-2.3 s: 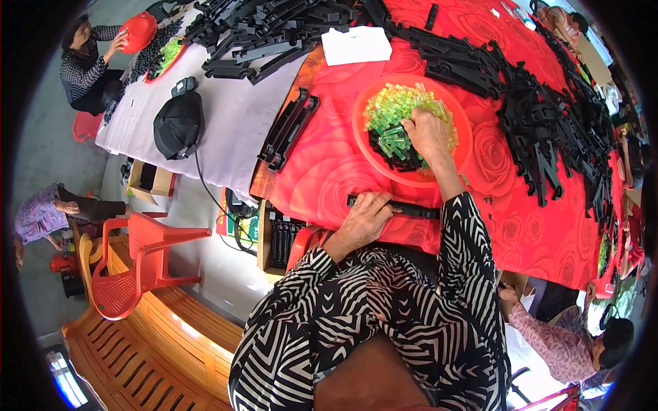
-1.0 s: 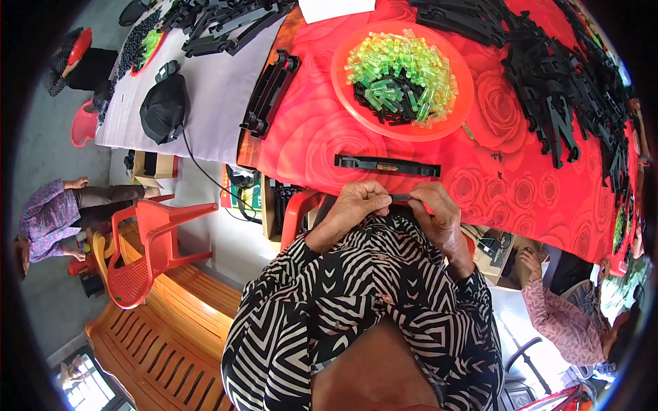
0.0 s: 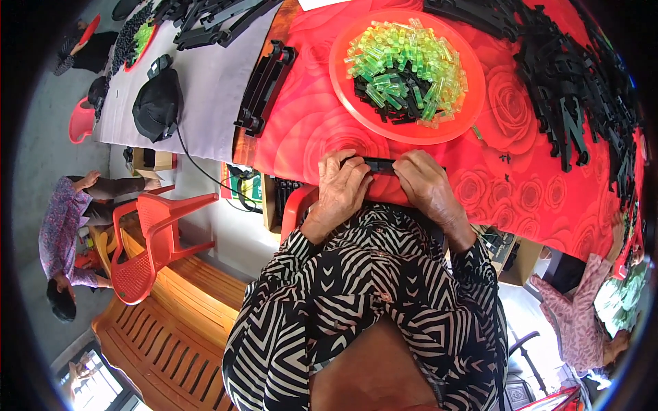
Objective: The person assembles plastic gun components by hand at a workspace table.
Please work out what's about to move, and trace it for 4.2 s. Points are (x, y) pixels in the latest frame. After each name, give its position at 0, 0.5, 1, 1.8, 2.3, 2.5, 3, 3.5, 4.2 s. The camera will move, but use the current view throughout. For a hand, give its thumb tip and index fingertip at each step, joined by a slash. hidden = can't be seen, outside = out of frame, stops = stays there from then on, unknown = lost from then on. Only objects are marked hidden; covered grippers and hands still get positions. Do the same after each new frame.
small black plastic insert: (378, 164) (380, 165) (380, 165) (392, 168) stops
left hand: (368, 179)/(368, 167) (372, 180)/(372, 166) (373, 180)/(377, 167) (367, 175)/(378, 169) (371, 181)/(381, 173) (369, 180)/(381, 173) (370, 180)/(380, 173) (368, 164)/(367, 158) (377, 172)/(370, 157)
right hand: (404, 175)/(403, 169) (403, 180)/(401, 175) (402, 180)/(400, 174) (430, 172)/(428, 161) (411, 187)/(406, 173) (409, 184)/(407, 174) (407, 188)/(406, 179) stops

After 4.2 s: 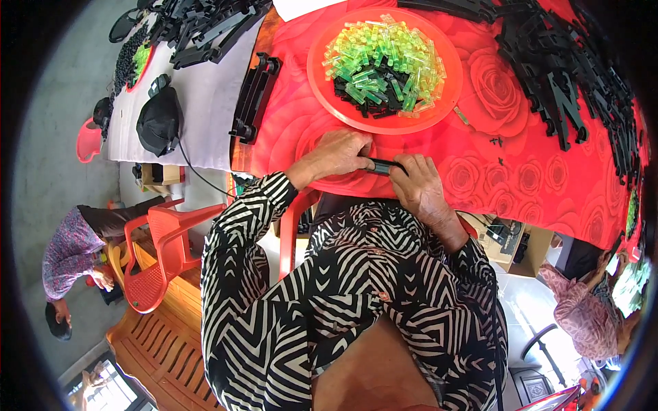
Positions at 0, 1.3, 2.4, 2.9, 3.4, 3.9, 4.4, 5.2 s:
left hand: (368, 168)/(360, 154) (378, 178)/(375, 166) (393, 177)/(376, 169) (391, 177)/(377, 167) (387, 183)/(376, 177) (384, 185)/(378, 173) (385, 184)/(378, 172) (374, 181)/(369, 171)
right hand: (395, 181)/(396, 173) (415, 169)/(417, 159) (400, 172)/(407, 159) (400, 176)/(404, 162) (406, 180)/(406, 167) (402, 182)/(402, 169) (399, 182)/(404, 171) (392, 181)/(401, 170)

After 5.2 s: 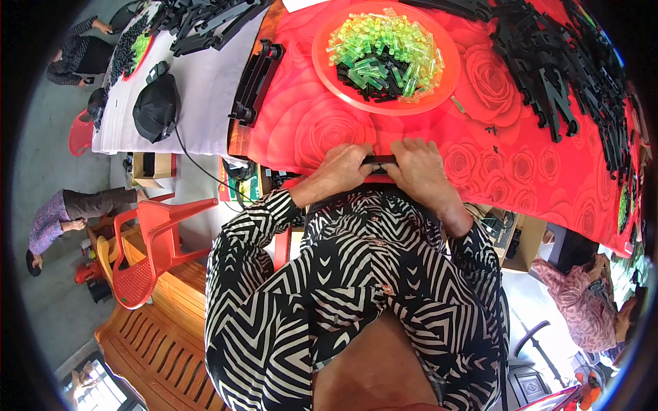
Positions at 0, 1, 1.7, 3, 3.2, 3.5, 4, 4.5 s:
left hand: (372, 166)/(367, 157) (365, 183)/(365, 159) (365, 181)/(366, 159) (369, 183)/(369, 159) (365, 176)/(362, 154) (355, 167)/(352, 147) (363, 172)/(364, 159) (360, 166)/(364, 158)
right hand: (390, 166)/(399, 156) (380, 174)/(388, 163) (381, 175)/(389, 165) (385, 178)/(389, 166) (381, 167)/(386, 150) (413, 157)/(416, 147) (466, 126)/(469, 120) (457, 110)/(463, 109)

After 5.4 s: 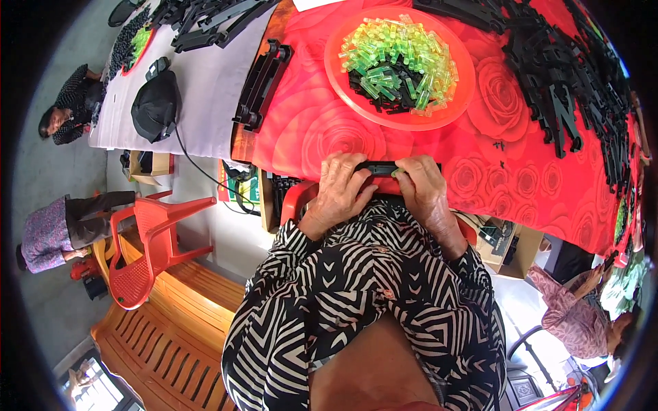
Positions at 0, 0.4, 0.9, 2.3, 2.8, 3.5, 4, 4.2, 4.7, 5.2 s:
small translucent green tube: (395, 171) (384, 171) hidden hidden (409, 170) (404, 169) stops
left hand: (371, 186)/(367, 172) (378, 181)/(376, 169) (385, 176)/(382, 166) (385, 172)/(382, 166) (384, 177)/(386, 168) (381, 178)/(395, 170) (381, 178)/(397, 168) (381, 176)/(393, 166) (382, 176)/(391, 167) (381, 181)/(391, 171)
right hand: (401, 172)/(401, 161) (391, 173)/(391, 165) (390, 176)/(388, 167) (382, 174)/(386, 169) (415, 168)/(417, 162) (410, 169)/(414, 163) (411, 170)/(414, 163) (410, 170)/(413, 164) stops

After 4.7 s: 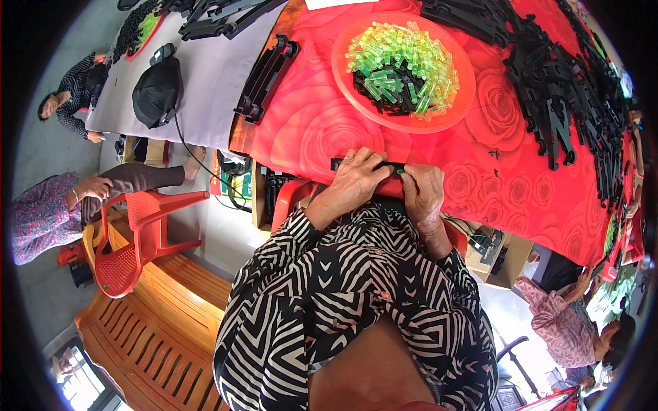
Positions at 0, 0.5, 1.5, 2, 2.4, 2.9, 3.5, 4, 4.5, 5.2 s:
long black plastic frame: (387, 167) (385, 169) (384, 165) (390, 168) (391, 169) (393, 170) (389, 172) (388, 171) (389, 170) (307, 138)
small translucent green tube: (399, 172) (400, 173) (432, 167) hidden hidden hidden hidden hidden hidden hidden
left hand: (377, 176)/(388, 168) (376, 182)/(387, 173) (377, 176)/(387, 166) (384, 177)/(388, 169) (380, 176)/(387, 165) (384, 180)/(387, 170) (382, 180)/(375, 169) (376, 176)/(371, 163) (378, 176)/(373, 163) (292, 153)/(288, 147)
right hand: (404, 174)/(408, 168) (402, 175)/(406, 169) (432, 172)/(440, 167) (419, 176)/(413, 168) (409, 181)/(403, 171) (405, 181)/(403, 176) (399, 186)/(404, 177) (395, 188)/(400, 175) (394, 192)/(402, 175) (459, 167)/(460, 155)

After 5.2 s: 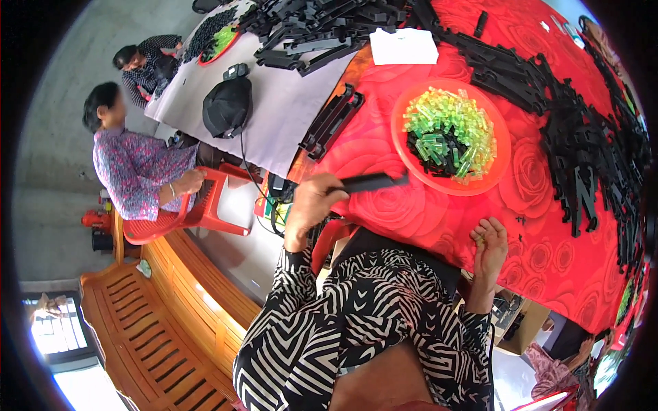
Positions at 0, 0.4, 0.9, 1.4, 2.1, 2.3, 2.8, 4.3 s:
long black plastic frame: (358, 184) (346, 127) stops
long black plastic frame: hidden hidden (506, 89) (506, 89) (505, 91) (508, 91) (506, 148) (437, 215)
left hand: (342, 194)/(339, 189) (335, 148)/(328, 148) (384, 169)/(380, 164) (398, 184)/(393, 183) (402, 188)/(397, 186) (405, 189)/(398, 189) (401, 186)/(397, 186) (410, 214)/(410, 195)
right hand: (488, 229)/(491, 218) (478, 219)/(488, 208) (504, 183)/(510, 172) (508, 154)/(512, 151) (511, 102)/(519, 92) (509, 106)/(519, 99) (512, 163)/(513, 160) (501, 185)/(506, 181)

